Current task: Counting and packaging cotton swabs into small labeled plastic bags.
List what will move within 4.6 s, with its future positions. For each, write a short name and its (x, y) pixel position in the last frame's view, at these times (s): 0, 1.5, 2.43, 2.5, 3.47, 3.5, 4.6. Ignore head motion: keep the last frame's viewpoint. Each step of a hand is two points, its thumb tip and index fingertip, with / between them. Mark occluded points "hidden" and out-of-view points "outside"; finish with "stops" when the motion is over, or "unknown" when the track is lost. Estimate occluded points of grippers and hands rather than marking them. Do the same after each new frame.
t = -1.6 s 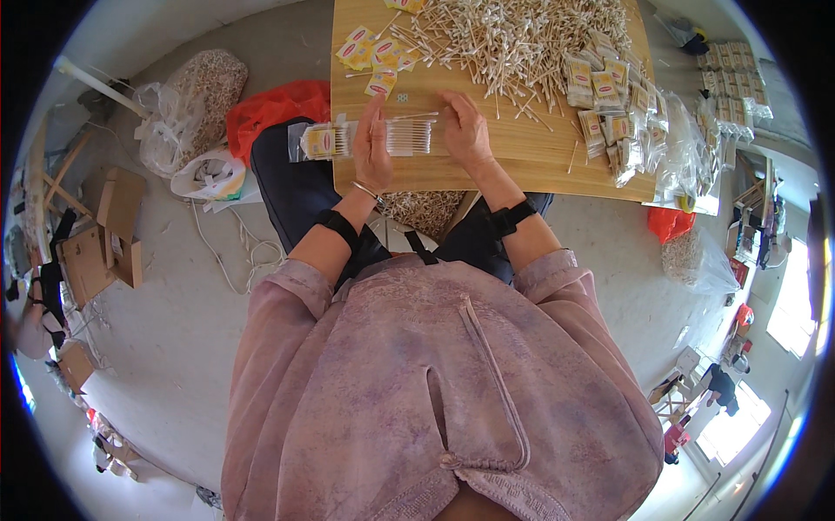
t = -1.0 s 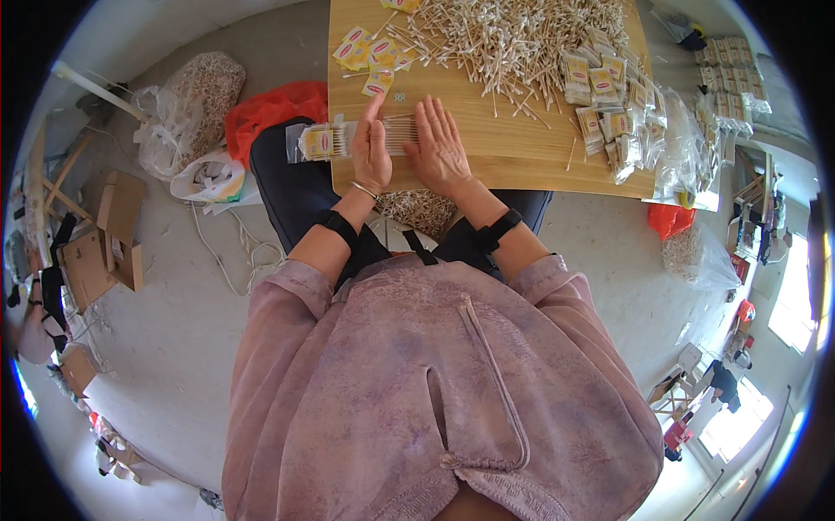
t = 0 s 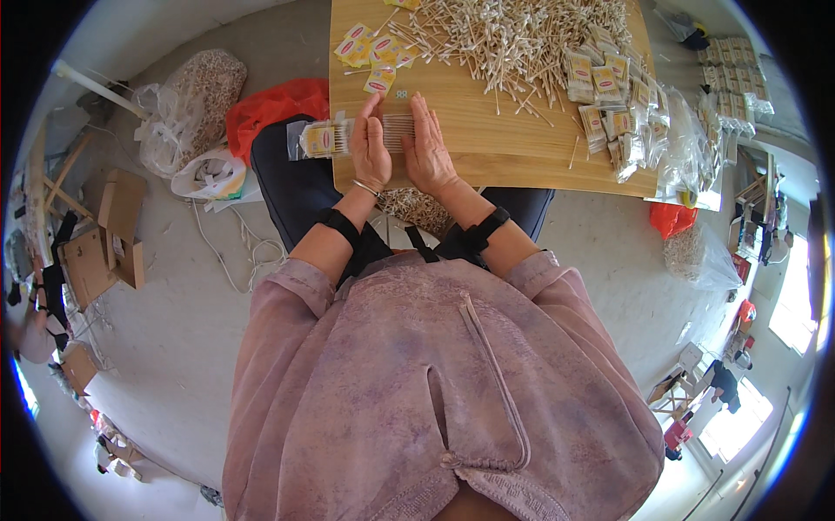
left hand: (370, 117)/(376, 96) (399, 163)/(399, 145) (401, 162)/(398, 136) (400, 161)/(397, 134) (402, 161)/(399, 136) (402, 161)/(399, 136) (401, 148)/(400, 114)
right hand: (405, 140)/(415, 100) (398, 159)/(414, 112) stops

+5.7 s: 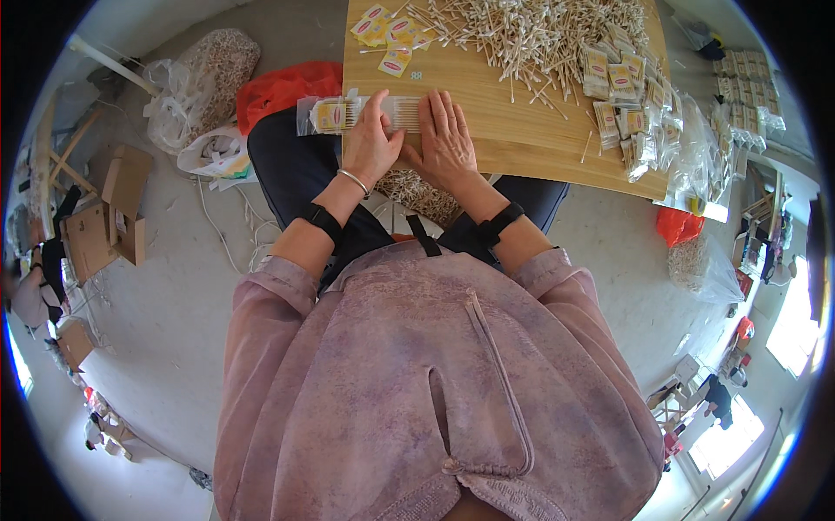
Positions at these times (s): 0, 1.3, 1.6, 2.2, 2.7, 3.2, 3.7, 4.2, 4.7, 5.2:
single cotton swab: hidden (412, 100) (415, 86) (422, 84) (412, 109) hidden hidden hidden hidden hidden
single cotton swab: hidden hidden hidden hidden hidden hidden (408, 100) (421, 84) (422, 88) (422, 80)
left hand: (401, 130)/(385, 92) (404, 116)/(391, 96) (410, 83)/(410, 77) unknown
right hand: (405, 146)/(426, 98) (431, 111)/(433, 102) (427, 103)/(431, 96) (432, 101)/(427, 96) (430, 123)/(429, 122) (425, 106)/(424, 99) (428, 103)/(430, 96) (427, 97)/(432, 91) (430, 96)/(431, 90) (432, 97)/(425, 90)

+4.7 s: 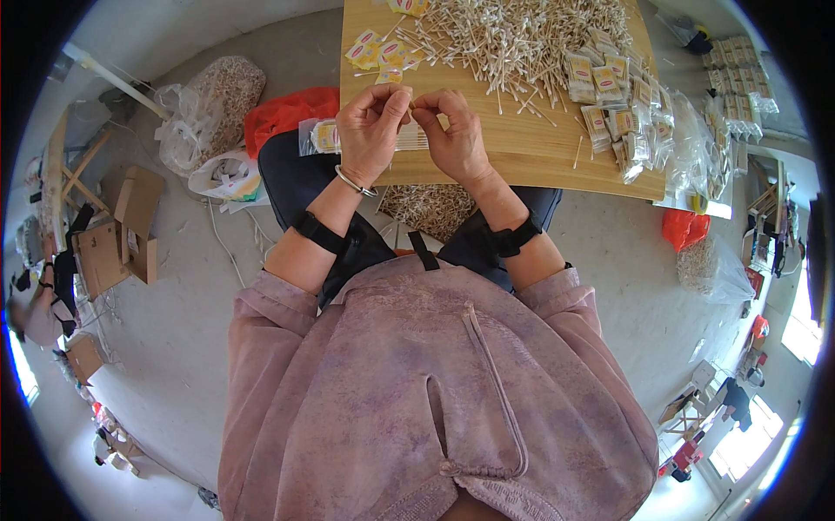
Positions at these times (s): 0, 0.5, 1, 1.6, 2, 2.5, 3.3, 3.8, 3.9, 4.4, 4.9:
single cotton swab: (410, 104) (410, 98) (411, 130) (400, 116) (403, 110) (402, 115) (401, 115) hidden hidden hidden hidden
left hand: (405, 95)/(409, 89) (399, 95)/(404, 87) (404, 119)/(404, 124) (377, 124)/(371, 104) (399, 112)/(396, 111) (390, 115)/(396, 127) (382, 123)/(387, 103) (372, 116)/(373, 96) (365, 115)/(370, 96) (372, 113)/(376, 95) (373, 117)/(378, 96)
right hand: (418, 113)/(419, 106) (421, 113)/(415, 108) (417, 142)/(419, 138) (423, 118)/(421, 113) (408, 119)/(407, 114) (417, 114)/(406, 116) (419, 120)/(417, 111) (402, 166)/(419, 118) (405, 175)/(414, 129) (420, 209)/(408, 186) (394, 156)/(412, 109)

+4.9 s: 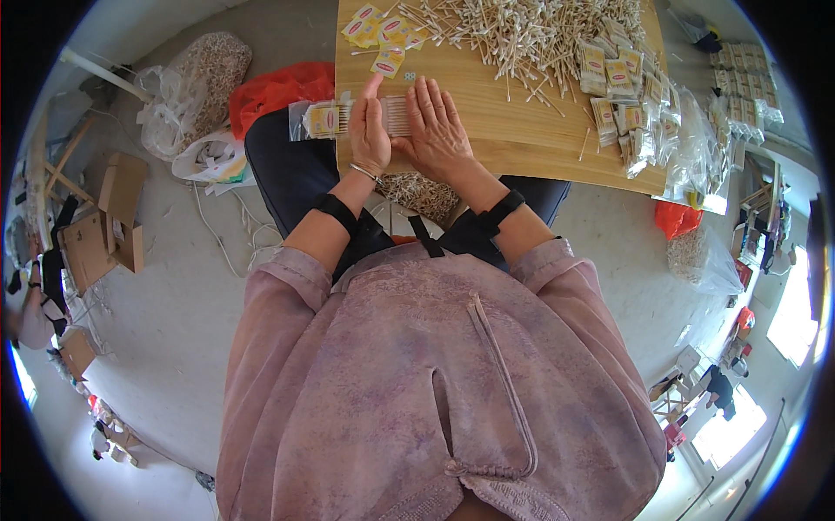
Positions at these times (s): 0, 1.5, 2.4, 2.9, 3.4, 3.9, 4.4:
right hand: (393, 138)/(414, 89) (429, 97)/(431, 73) (391, 145)/(410, 98) unknown

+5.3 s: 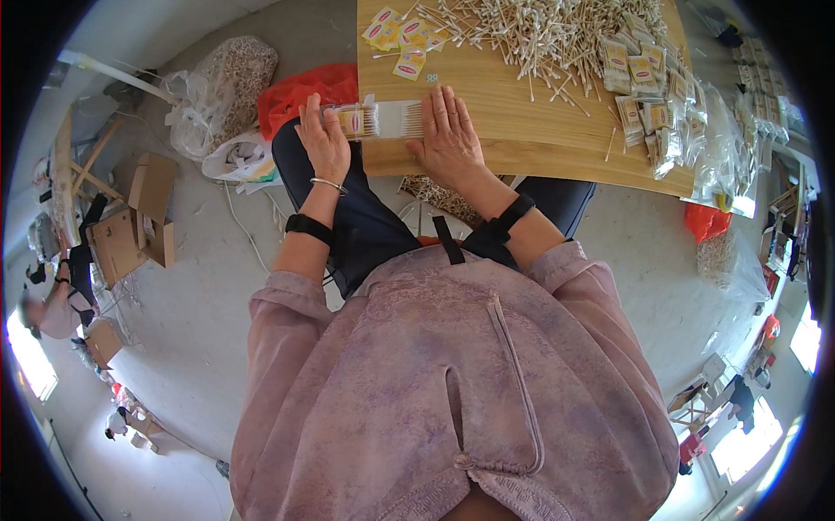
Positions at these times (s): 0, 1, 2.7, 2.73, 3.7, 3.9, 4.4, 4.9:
row of cotton swabs: (415, 119) hidden (371, 124) (371, 123) (372, 124) (364, 117) hidden hidden
small clear plastic bag with yellow label: (348, 121) (357, 123) (363, 125) (363, 124) (368, 124) (359, 118) (335, 121) (347, 121)
handful of loose cotton swabs: hidden hidden hidden hidden hidden hidden (547, 71) (496, 85)
left hand: (329, 110)/(321, 96) (334, 108)/(352, 102) (345, 114)/(355, 106) (345, 114)/(355, 106) (347, 110)/(355, 108) (341, 107)/(349, 106) (386, 94)/(374, 69) (441, 126)/(440, 93)

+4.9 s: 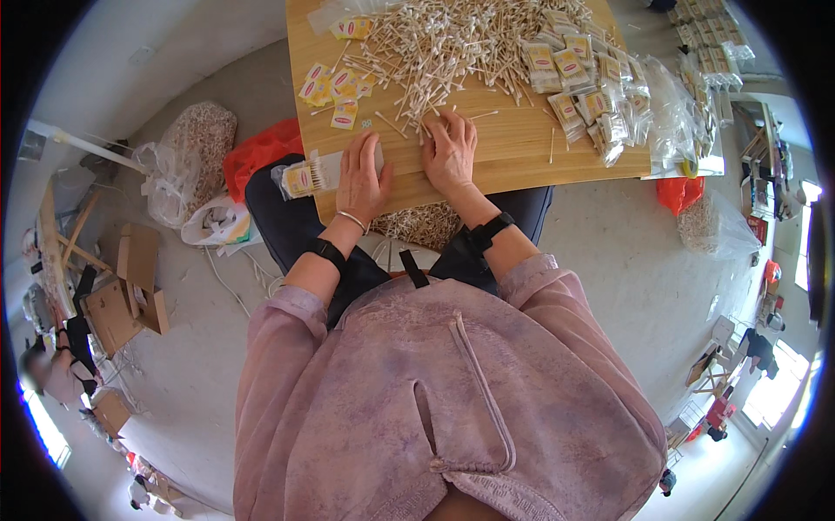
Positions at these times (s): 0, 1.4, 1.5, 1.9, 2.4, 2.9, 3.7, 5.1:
handful of loose cotton swabs: (431, 115) (386, 154) (384, 156) (387, 154) (378, 156) stops
left hand: (386, 166)/(378, 135) (370, 169)/(354, 137) (371, 168)/(353, 136) (378, 172)/(363, 140) (371, 172)/(345, 137) (377, 172)/(351, 138) (368, 173)/(345, 139) (368, 170)/(343, 139)
right hand: (428, 139)/(430, 123) (405, 160)/(391, 147) (407, 163)/(393, 152) (404, 157)/(399, 148) (397, 172)/(394, 167) (403, 145)/(400, 133) (382, 164)/(385, 137) (382, 139)/(382, 131)

